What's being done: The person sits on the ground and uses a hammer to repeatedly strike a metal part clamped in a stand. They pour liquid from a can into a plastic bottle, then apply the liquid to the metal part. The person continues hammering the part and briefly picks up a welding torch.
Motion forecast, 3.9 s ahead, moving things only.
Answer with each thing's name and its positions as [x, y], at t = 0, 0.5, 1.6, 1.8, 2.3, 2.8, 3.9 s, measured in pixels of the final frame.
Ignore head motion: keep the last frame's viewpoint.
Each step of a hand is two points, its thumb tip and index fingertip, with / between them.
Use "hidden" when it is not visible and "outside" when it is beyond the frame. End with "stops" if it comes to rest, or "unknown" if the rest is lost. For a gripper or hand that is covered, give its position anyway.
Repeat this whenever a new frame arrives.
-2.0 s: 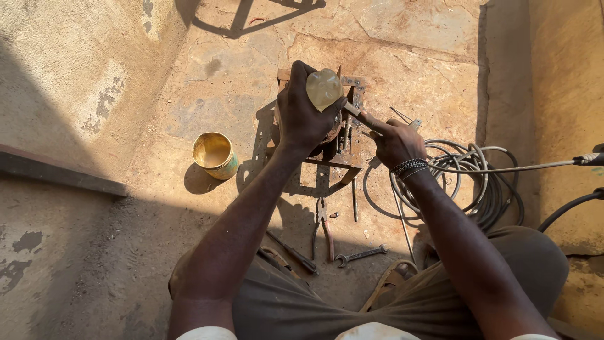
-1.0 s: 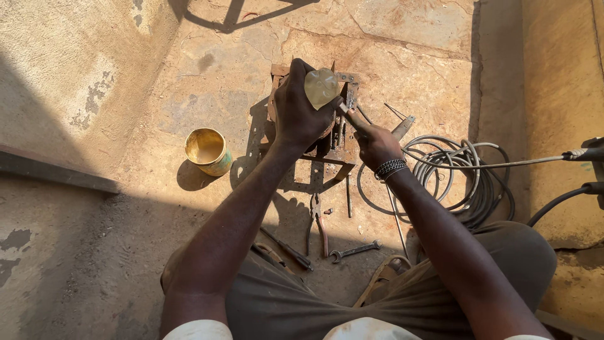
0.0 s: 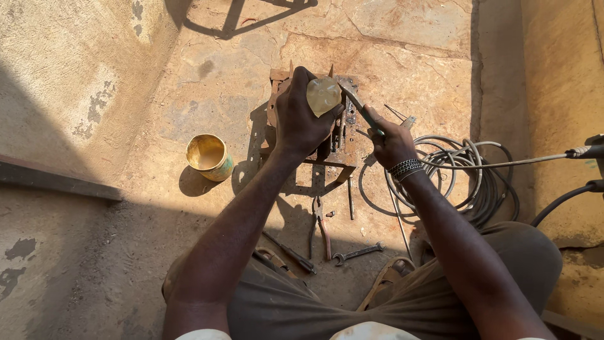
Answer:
translucent plastic bottle: [323, 96] [322, 95] [318, 93] [319, 92] [313, 89] [319, 86] [321, 88]
flat steel chisel with teal band: [364, 112] [365, 127] [353, 130] [362, 98] [366, 118] [356, 130] [363, 116]
left hand: [343, 104]/[315, 85] [342, 101]/[313, 85] [342, 100]/[311, 82] [342, 99]/[310, 82] [336, 93]/[304, 77] [342, 94]/[311, 75] [346, 94]/[313, 76]
right hand: [365, 131]/[361, 109] [366, 141]/[359, 126] [359, 140]/[348, 121] [364, 116]/[367, 87] [367, 133]/[366, 108] [363, 145]/[352, 126] [368, 130]/[368, 103]

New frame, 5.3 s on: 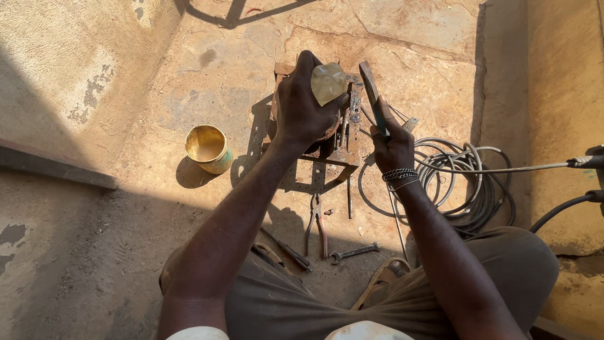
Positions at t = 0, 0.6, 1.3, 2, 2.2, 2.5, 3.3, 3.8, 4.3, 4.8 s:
flat steel chisel with teal band: [375, 102] [374, 103] [357, 131] [373, 115] [360, 128] [360, 128] [366, 107] [396, 122] [362, 131] [345, 139]
left hand: [350, 90]/[321, 71] [351, 91]/[324, 73] [350, 89]/[322, 71] [350, 91]/[322, 73] [349, 94]/[324, 75] [351, 92]/[325, 74] [350, 91]/[328, 75] [351, 90]/[316, 69] [350, 97]/[318, 73] [355, 102]/[326, 75]
right hand: [372, 124]/[381, 96] [373, 125]/[380, 96] [363, 146]/[357, 127] [372, 130]/[374, 102] [366, 147]/[361, 132] [364, 147]/[357, 127] [367, 125]/[377, 96] [383, 126]/[398, 109] [360, 132]/[382, 115] [339, 144]/[353, 121]

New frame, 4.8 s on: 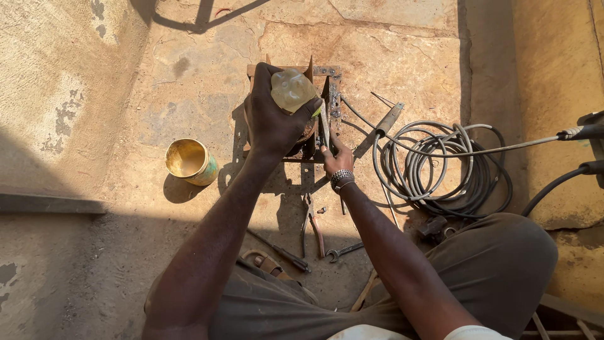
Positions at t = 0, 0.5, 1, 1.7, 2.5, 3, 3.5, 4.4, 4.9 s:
flat steel chisel with teal band: [327, 135] [323, 132] [348, 127] [328, 127] [321, 128] [334, 123] [344, 112] [332, 122] [349, 114]
right hand: [321, 141]/[333, 116] [332, 134]/[355, 111] [331, 130]/[347, 113] [331, 127]/[338, 108] [322, 126]/[328, 106] [330, 126]/[339, 107] [337, 121]/[347, 105] [326, 127]/[335, 108] [338, 119]/[352, 103]

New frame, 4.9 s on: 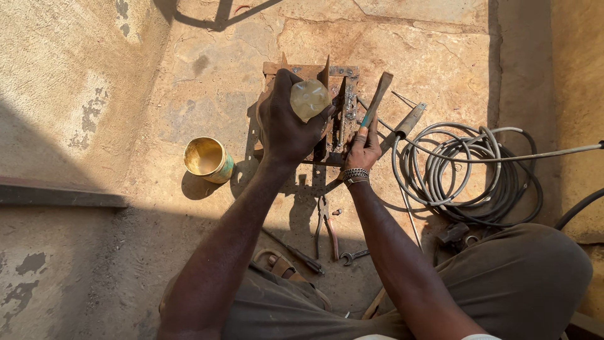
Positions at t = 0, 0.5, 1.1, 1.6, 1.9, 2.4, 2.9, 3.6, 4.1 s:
translucent plastic bottle: [309, 100] [311, 101] [309, 101] [308, 100] [306, 97] [296, 84] [283, 85] [294, 88] [296, 89]
flat steel chisel with teal band: [369, 115] [351, 113] [357, 117] [339, 116] [344, 112] [377, 90] [346, 113] [357, 104] [358, 108]
left hand: [335, 105]/[300, 88] [337, 105]/[303, 89] [334, 106]/[301, 89] [335, 103]/[301, 87] [331, 101]/[299, 86] [322, 87]/[284, 76] [310, 86]/[268, 76] [324, 87]/[285, 77] [321, 91]/[285, 79]
right hand: [357, 120]/[372, 103] [347, 121]/[359, 101] [351, 127]/[362, 109] [336, 125]/[342, 102] [344, 119]/[354, 98] [376, 108]/[381, 81] [359, 131]/[353, 117] [366, 117]/[369, 90] [363, 123]/[355, 105]

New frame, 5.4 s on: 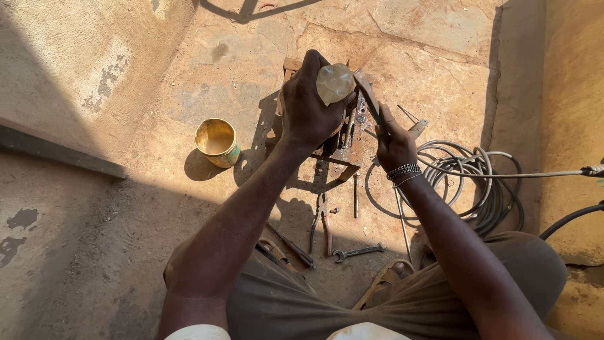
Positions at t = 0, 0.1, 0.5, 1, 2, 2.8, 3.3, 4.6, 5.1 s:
translucent plastic bottle: [334, 84] [338, 85] [340, 85] [342, 87] [348, 83] [344, 82] [341, 80] [335, 77] [338, 81]
flat steel chisel with teal band: [373, 106] [365, 127] [378, 103] [373, 122] [376, 111] [369, 122] [388, 95] [382, 90] [368, 118]
left hand: [354, 89]/[330, 72] [355, 89]/[330, 74] [361, 90]/[333, 74] [362, 90]/[337, 74] [371, 89]/[342, 72] [364, 87]/[336, 70] [363, 86]/[335, 70] [356, 82]/[330, 66] [357, 85]/[331, 68]
right hand: [379, 121]/[385, 95] [372, 143]/[368, 127] [381, 121]/[387, 102] [376, 134]/[372, 123] [375, 119]/[379, 98] [383, 139]/[370, 118] [390, 110]/[396, 86] [389, 110]/[393, 85] [379, 125]/[372, 111]

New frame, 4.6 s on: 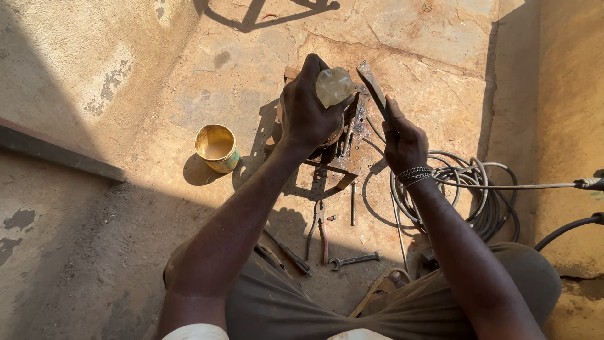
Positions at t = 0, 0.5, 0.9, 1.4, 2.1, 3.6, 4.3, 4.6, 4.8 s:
translucent plastic bottle: [333, 87] [337, 91] [335, 91] [341, 96] [339, 101] [332, 100] [331, 99] [335, 97] [341, 100]
flat steel chisel with teal band: [379, 100] [366, 127] [374, 114] [351, 144] [367, 150] [342, 141] [375, 136] [375, 141] [355, 136]
left hand: [354, 92]/[329, 77] [355, 95]/[329, 79] [355, 97]/[328, 78] [356, 103]/[333, 85] [359, 105]/[336, 91] [353, 105]/[327, 90] [354, 106]/[327, 91] [359, 103]/[333, 88] [364, 106]/[337, 89]
right hand: [386, 120]/[390, 96] [377, 134]/[370, 120] [378, 123]/[379, 101] [344, 144]/[366, 121] [362, 145]/[384, 132] [327, 146]/[344, 121] [365, 143]/[382, 129] [367, 147]/[385, 133] [343, 144]/[358, 117]

